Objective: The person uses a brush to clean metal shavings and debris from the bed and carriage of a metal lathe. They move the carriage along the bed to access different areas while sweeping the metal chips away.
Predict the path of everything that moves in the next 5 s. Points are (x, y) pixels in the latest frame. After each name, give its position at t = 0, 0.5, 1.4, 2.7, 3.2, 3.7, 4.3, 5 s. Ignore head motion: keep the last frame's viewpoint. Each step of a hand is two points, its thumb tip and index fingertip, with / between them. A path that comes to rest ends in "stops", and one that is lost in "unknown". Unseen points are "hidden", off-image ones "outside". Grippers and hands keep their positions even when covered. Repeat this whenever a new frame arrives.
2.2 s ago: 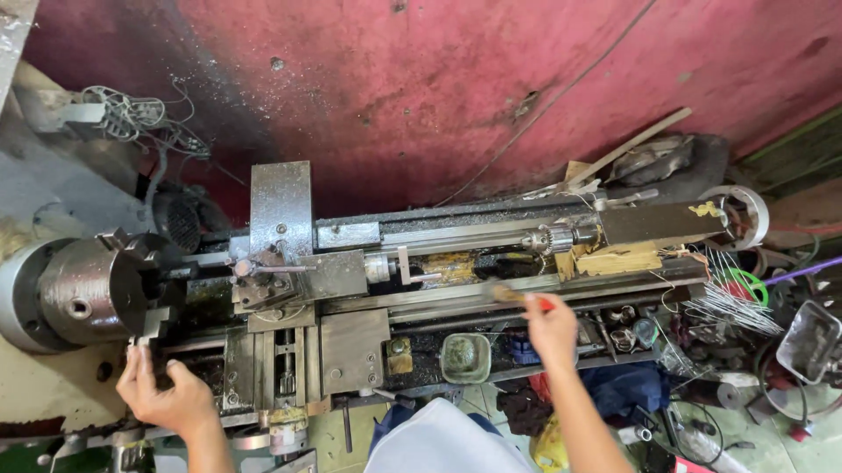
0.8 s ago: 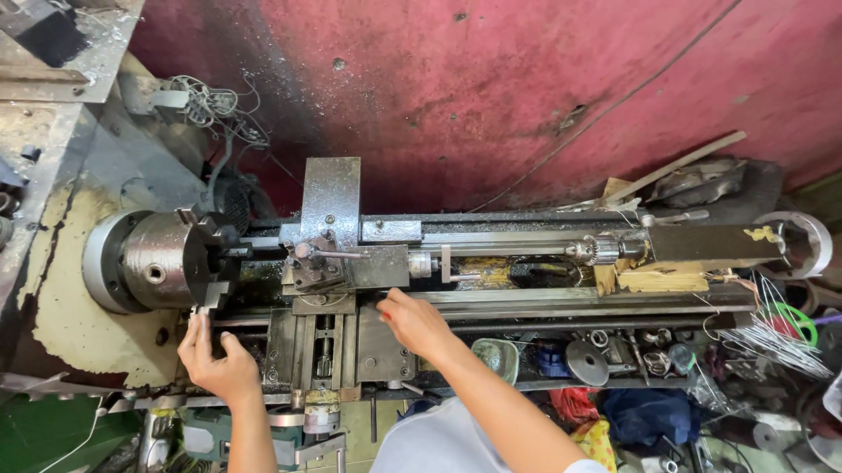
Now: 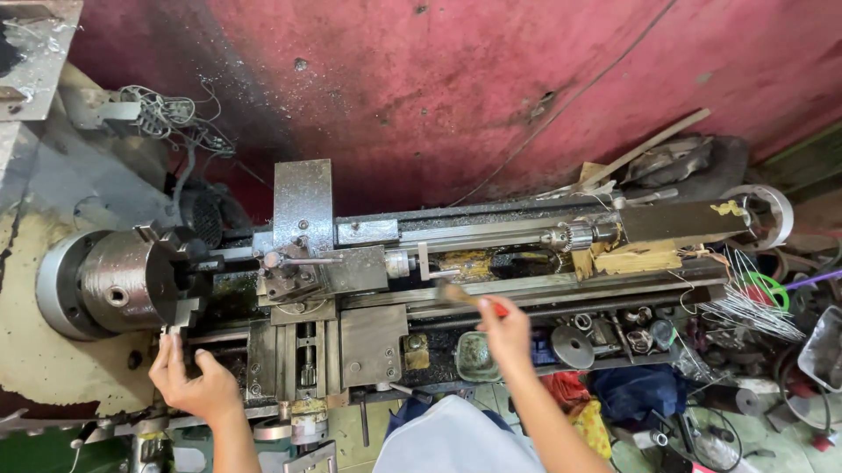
wooden paintbrush with red handle tip: (474, 302) (527, 295) (468, 315) (475, 339) (631, 325) (460, 334) (451, 332) (539, 326)
right hand: (482, 305)/(480, 299) (535, 294)/(537, 294) (472, 323)/(471, 315) (486, 352)/(482, 340) (638, 338)/(644, 332) (464, 348)/(462, 338) (457, 340)/(454, 331) (549, 336)/(547, 329)

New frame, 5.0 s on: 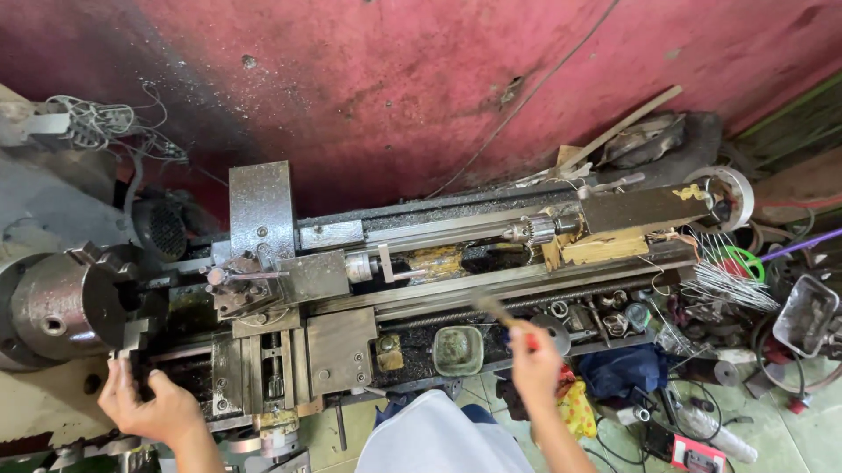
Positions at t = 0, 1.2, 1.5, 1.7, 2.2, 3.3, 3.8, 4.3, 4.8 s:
wooden paintbrush with red handle tip: (508, 322) (526, 252) (525, 260) (511, 254) (543, 286) (561, 299) (541, 330) (492, 337) (468, 334)
right hand: (517, 331)/(516, 324) (511, 262)/(510, 255) (504, 279)/(513, 268) (499, 273)/(502, 260) (516, 310)/(519, 294) (551, 324)/(555, 315) (556, 333)/(553, 329) (504, 335)/(497, 329) (482, 331)/(474, 328)

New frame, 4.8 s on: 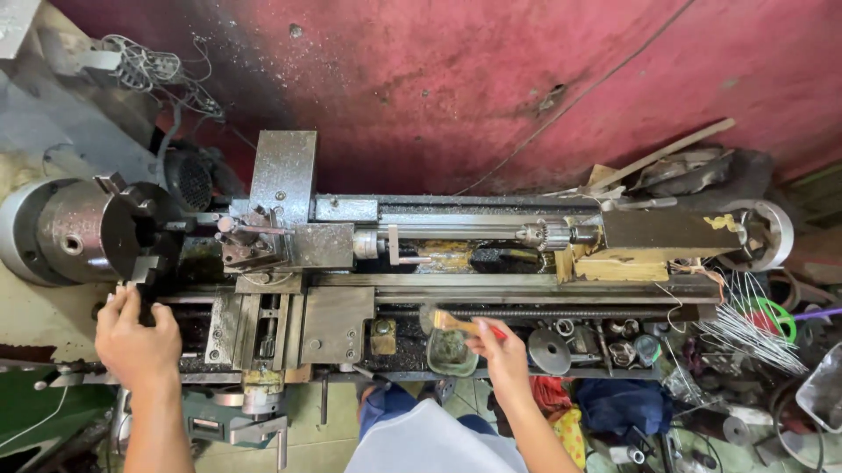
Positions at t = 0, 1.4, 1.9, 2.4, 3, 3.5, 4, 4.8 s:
wooden paintbrush with red handle tip: (464, 326) (381, 300) (361, 302) (373, 296) (414, 293) (367, 312) (343, 316) (357, 326)
left hand: (150, 308)/(129, 286) (168, 301)/(135, 288) (166, 302)/(137, 288) (160, 303)/(132, 286) (150, 307)/(127, 288) (145, 308)/(128, 289) (155, 308)/(134, 291) (148, 309)/(128, 290)
right hand: (479, 325)/(472, 321) (391, 299)/(389, 298) (373, 299)/(371, 298) (382, 288)/(382, 292) (426, 287)/(424, 291) (376, 308)/(376, 310) (352, 310)/(355, 308) (366, 321)/(366, 320)

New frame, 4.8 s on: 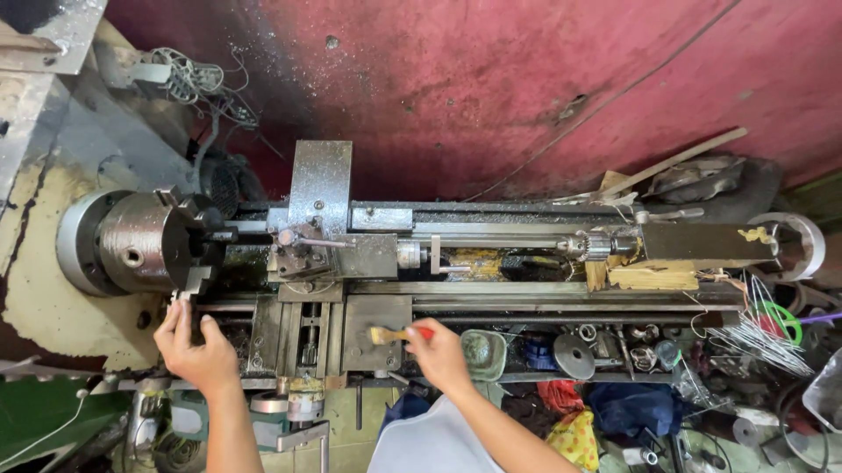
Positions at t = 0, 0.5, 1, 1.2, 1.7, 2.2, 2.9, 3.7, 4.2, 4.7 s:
wooden paintbrush with red handle tip: (399, 335) (401, 360) (413, 360) (447, 353) (381, 339) (359, 321) (343, 364) (337, 383) (315, 333) (308, 409)
right hand: (409, 331)/(407, 329) (410, 356)/(408, 357) (425, 356)/(423, 358) (460, 348)/(458, 350) (389, 336)/(388, 334) (357, 338)/(360, 330) (345, 389)/(351, 381) (336, 418)/(343, 417) (320, 341)/(327, 346) (312, 415)/(322, 413)

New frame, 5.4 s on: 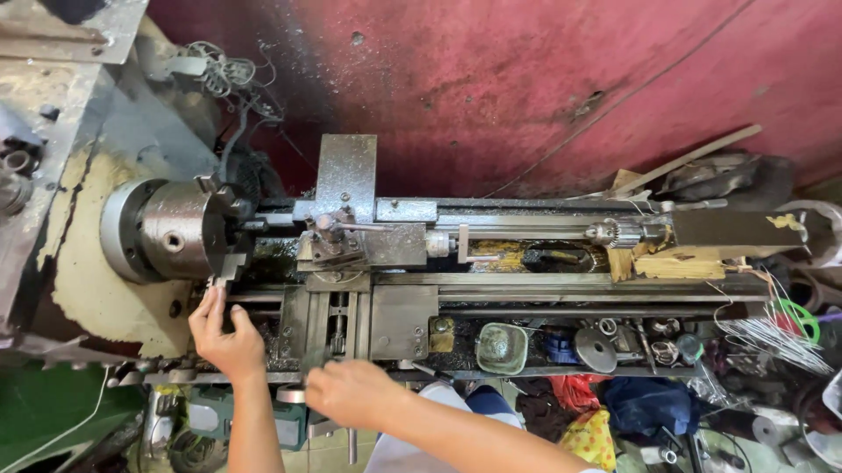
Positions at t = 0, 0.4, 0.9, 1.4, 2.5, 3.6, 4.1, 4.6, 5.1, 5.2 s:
wooden paintbrush with red handle tip: (359, 342) (368, 313) (365, 366) (380, 347) (409, 313) (616, 336) (703, 263) (672, 279) (668, 262) (673, 277)
left hand: (228, 308)/(219, 289) (226, 309)/(216, 290) (227, 309)/(217, 289) (226, 311)/(216, 292) (226, 310)/(217, 291) (361, 237)/(327, 206) (377, 232)/(340, 205) stops
right hand: (320, 396)/(320, 392) (364, 334)/(370, 330) (368, 375)/(368, 371) (381, 364)/(382, 353) (415, 334)/(415, 316) (637, 344)/(634, 342) (714, 274)/(719, 265) (676, 294)/(681, 286) (662, 285)/(669, 274) (667, 295)/(672, 282)

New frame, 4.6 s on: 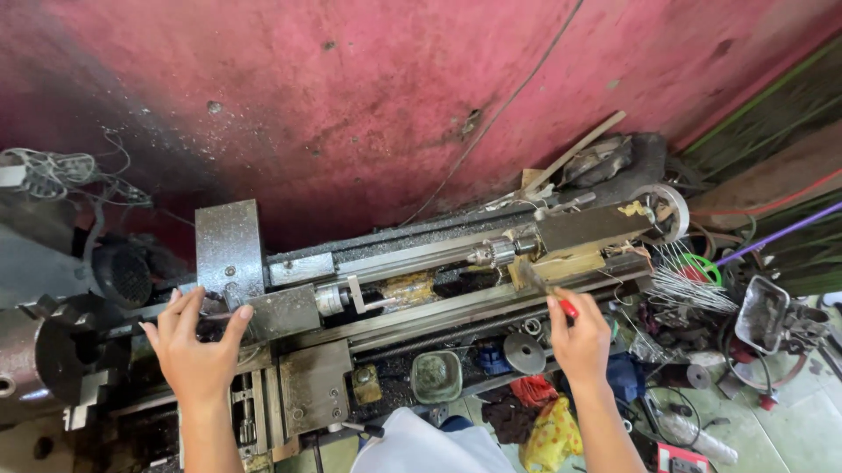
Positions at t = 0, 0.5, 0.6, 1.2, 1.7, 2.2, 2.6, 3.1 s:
wooden paintbrush with red handle tip: (546, 288) (539, 273) (545, 287) (588, 273) (588, 221) (631, 209) (591, 212) (595, 208)
right hand: (551, 302)/(556, 292) (538, 297)/(543, 284) (543, 305)/(546, 291) (602, 280)/(607, 274) (607, 204)/(610, 212) (656, 195)/(654, 203) (610, 197)/(607, 204) (617, 191)/(621, 197)

